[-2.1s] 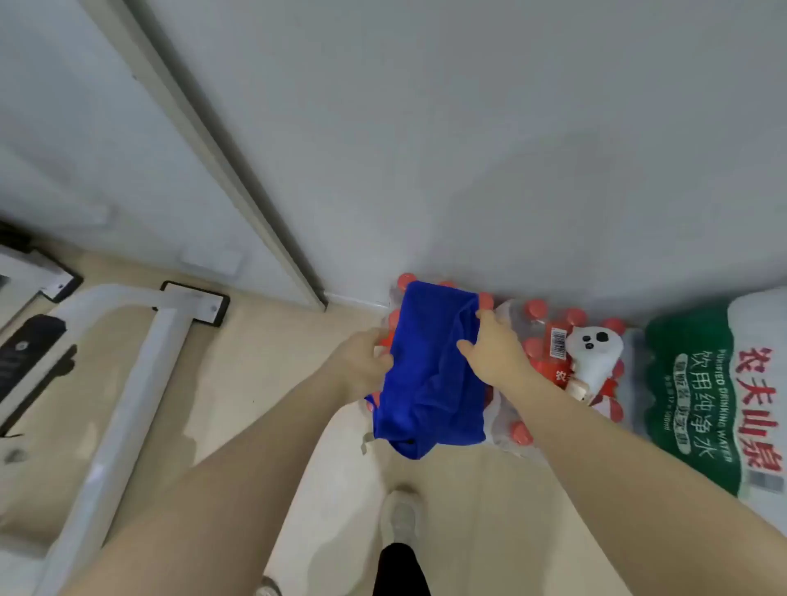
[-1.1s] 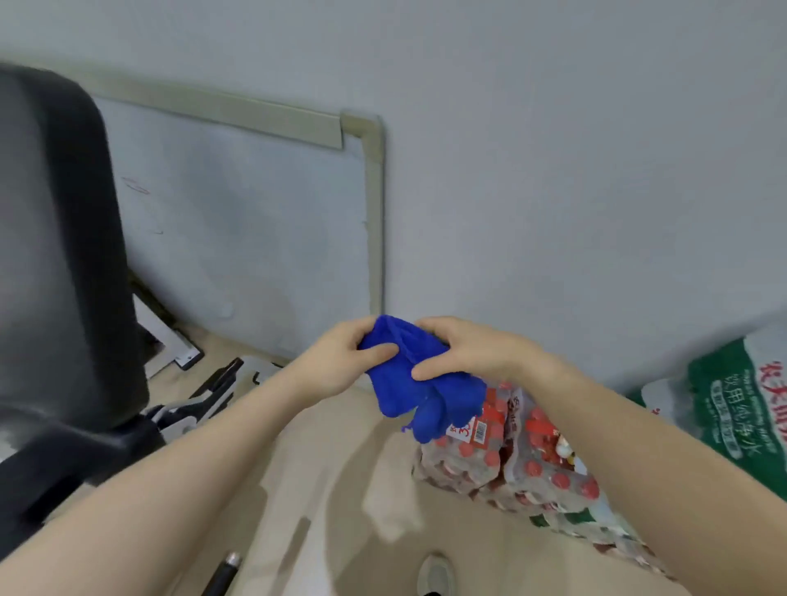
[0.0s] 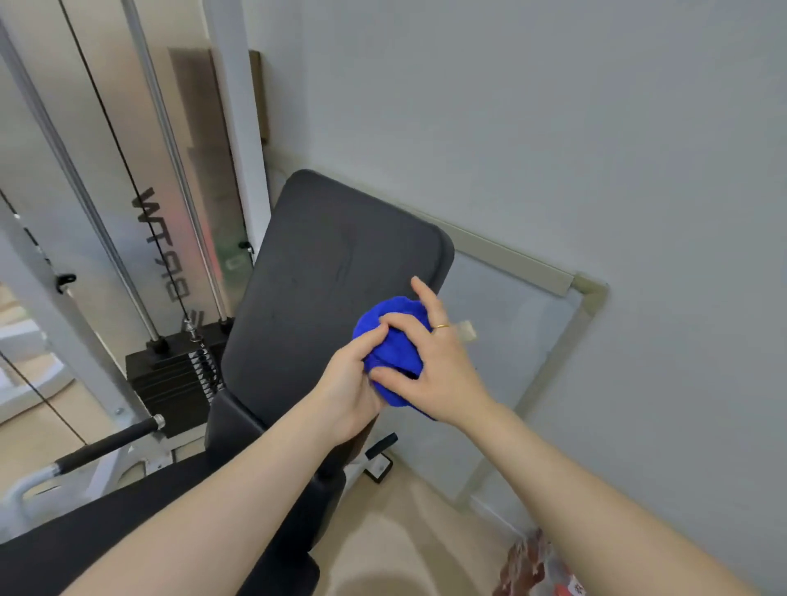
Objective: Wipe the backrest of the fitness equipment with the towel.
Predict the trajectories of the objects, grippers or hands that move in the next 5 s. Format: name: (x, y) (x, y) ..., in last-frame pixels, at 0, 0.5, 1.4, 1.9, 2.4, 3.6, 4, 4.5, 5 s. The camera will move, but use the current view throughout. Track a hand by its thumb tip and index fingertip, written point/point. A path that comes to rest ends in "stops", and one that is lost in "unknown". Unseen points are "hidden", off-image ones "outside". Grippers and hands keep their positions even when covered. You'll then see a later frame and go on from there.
blue towel: (393, 349) (382, 224) (387, 257) (369, 243) (350, 212) (293, 263) (273, 230) (300, 173) (304, 190)
left hand: (393, 328)/(423, 326) (349, 318)/(323, 240) (306, 313)/(324, 251) (299, 285)/(292, 215) (309, 280)/(292, 209) (305, 281)/(260, 232) (291, 292)/(269, 240) (293, 294)/(268, 267) (292, 291)/(261, 233)
right hand: (371, 370)/(375, 323) (406, 254)/(382, 220) (412, 287)/(391, 247) (401, 270)/(376, 238) (377, 232)/(357, 208) (318, 282)/(302, 265) (290, 248)/(280, 230) (319, 194)/(309, 178) (322, 216)/(306, 183)

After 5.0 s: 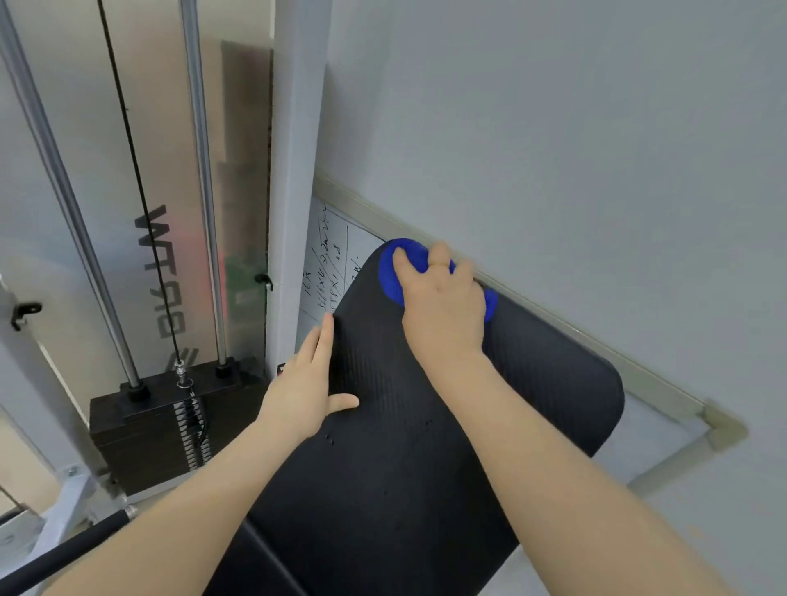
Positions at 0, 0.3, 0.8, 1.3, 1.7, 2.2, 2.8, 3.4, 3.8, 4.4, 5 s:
blue towel: (406, 267) (390, 331) (442, 312) (509, 323) (559, 370) (573, 400) (555, 418) (490, 414) (514, 433) (444, 433) (378, 340)
left hand: (361, 394)/(328, 308) (357, 394)/(343, 313) (378, 416)/(402, 348) (436, 432)/(437, 330) (443, 451)/(435, 334) (442, 450)/(432, 334) (437, 452)/(426, 334) (427, 441)/(426, 338) (363, 444)/(372, 364) (359, 457)/(306, 345) (359, 452)/(294, 354)
right hand: (426, 307)/(409, 258) (418, 339)/(395, 311) (467, 318)/(449, 289) (538, 362)/(519, 316) (580, 405)/(562, 365) (609, 441)/(578, 393) (605, 436)/(560, 418) (529, 422)/(500, 417) (559, 456)/(524, 441) (484, 450)/(459, 433) (412, 361)/(391, 340)

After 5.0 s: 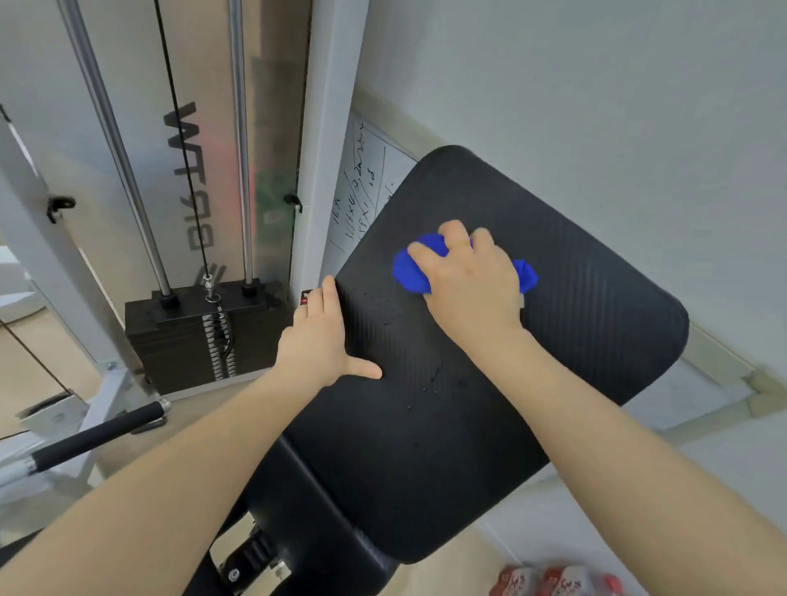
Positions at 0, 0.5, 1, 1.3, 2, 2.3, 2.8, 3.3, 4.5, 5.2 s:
blue towel: (418, 265) (408, 198) (362, 249) (339, 297) (346, 361) (382, 309) (409, 319) (457, 301) (492, 422) (428, 505)
left hand: (386, 377)/(327, 274) (363, 360)/(331, 276) (345, 355)/(323, 306) (334, 363)/(321, 299) (315, 397)/(317, 318) (360, 421)/(341, 328) (373, 445)/(337, 332) (373, 439)/(357, 352) (431, 517)/(395, 408) (421, 509)/(394, 411)
right hand: (451, 292)/(432, 266) (441, 220)/(425, 202) (397, 269)/(380, 244) (364, 312)/(347, 286) (378, 359)/(361, 353) (418, 332)/(398, 314) (449, 341)/(417, 320) (499, 327)/(467, 290) (532, 446)/(503, 421) (460, 525)/(445, 506)

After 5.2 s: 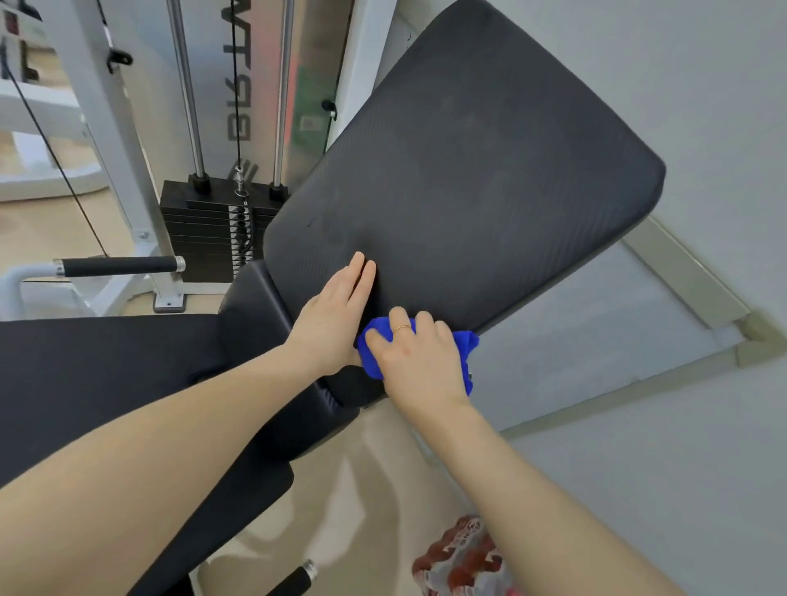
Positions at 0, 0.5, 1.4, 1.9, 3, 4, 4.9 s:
blue towel: (381, 344) (325, 220) (307, 200) (299, 199) (357, 108) (405, 138) (280, 226)
left hand: (375, 353)/(369, 259) (297, 284)/(290, 220) (299, 244)/(292, 198) (299, 242)/(286, 210) (297, 243)/(288, 208) (325, 279)/(297, 207) (298, 274)/(273, 238)
right hand: (407, 369)/(396, 347) (352, 235)/(336, 223) (333, 215)/(320, 202) (327, 214)/(312, 209) (384, 138)/(364, 112) (433, 164)/(418, 134) (303, 241)/(293, 225)

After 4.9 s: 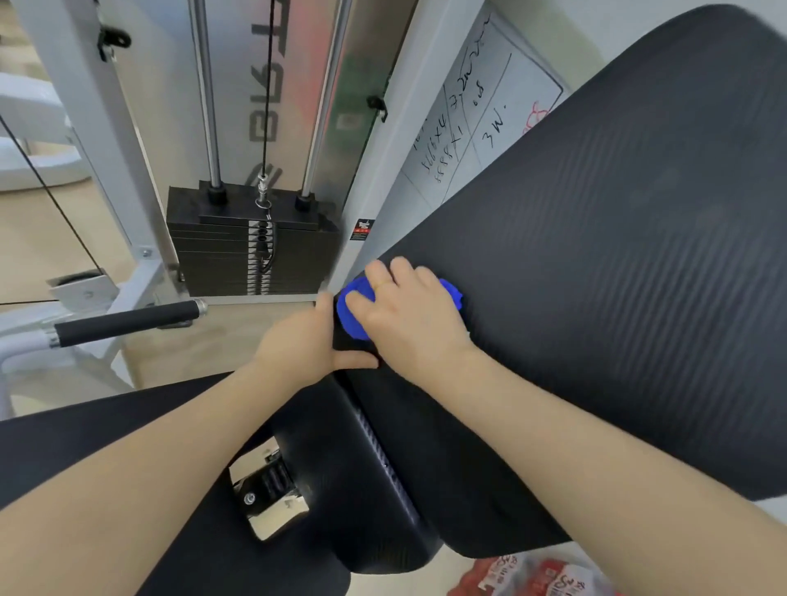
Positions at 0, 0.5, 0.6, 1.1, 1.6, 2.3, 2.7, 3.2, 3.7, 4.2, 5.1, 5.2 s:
blue towel: (358, 306) (405, 342) (372, 274) (391, 328) (395, 399) (442, 476) (423, 456) (461, 477) (457, 481) (380, 415) (311, 339) (308, 354)
left hand: (375, 362)/(334, 302) (327, 360)/(330, 287) (331, 373)/(328, 278) (333, 377)/(365, 311) (343, 380)/(362, 307) (349, 400)/(374, 336) (366, 454)/(384, 379) (389, 470)/(424, 408) (389, 447)/(421, 407) (314, 381)/(309, 324) (319, 370)/(307, 325) (319, 371)/(308, 324)
right hand: (390, 327)/(377, 305) (367, 370)/(362, 369) (407, 295)/(392, 292) (412, 323)/(389, 312) (418, 408)/(399, 396) (490, 505)/(470, 502) (464, 486)/(441, 465) (506, 507)/(475, 484) (505, 504)/(474, 485) (409, 430)/(399, 422) (322, 345)/(316, 332) (313, 357)/(306, 343)

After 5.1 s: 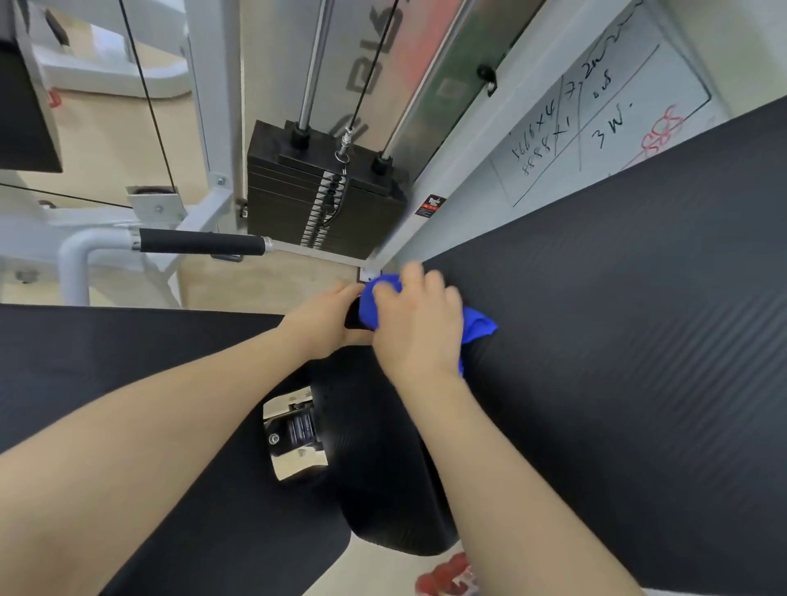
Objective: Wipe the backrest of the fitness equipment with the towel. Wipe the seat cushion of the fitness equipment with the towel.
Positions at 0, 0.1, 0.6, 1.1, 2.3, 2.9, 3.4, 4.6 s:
blue towel: (381, 301) (375, 316) (447, 379) (458, 386) (487, 487) (502, 545) (437, 563) (398, 565)
left hand: (376, 335)/(371, 287) (375, 335)/(373, 286) (362, 335)/(367, 285) (363, 337)/(363, 291) (365, 374)/(392, 313) (402, 423)/(367, 371) (420, 423)/(367, 361) (422, 432)/(372, 381)
right hand: (392, 310)/(388, 296) (381, 320)/(374, 304) (388, 392)/(382, 372) (399, 399)/(390, 381) (414, 500)/(409, 481) (438, 573)/(429, 558) outside/(448, 569) outside/(395, 580)

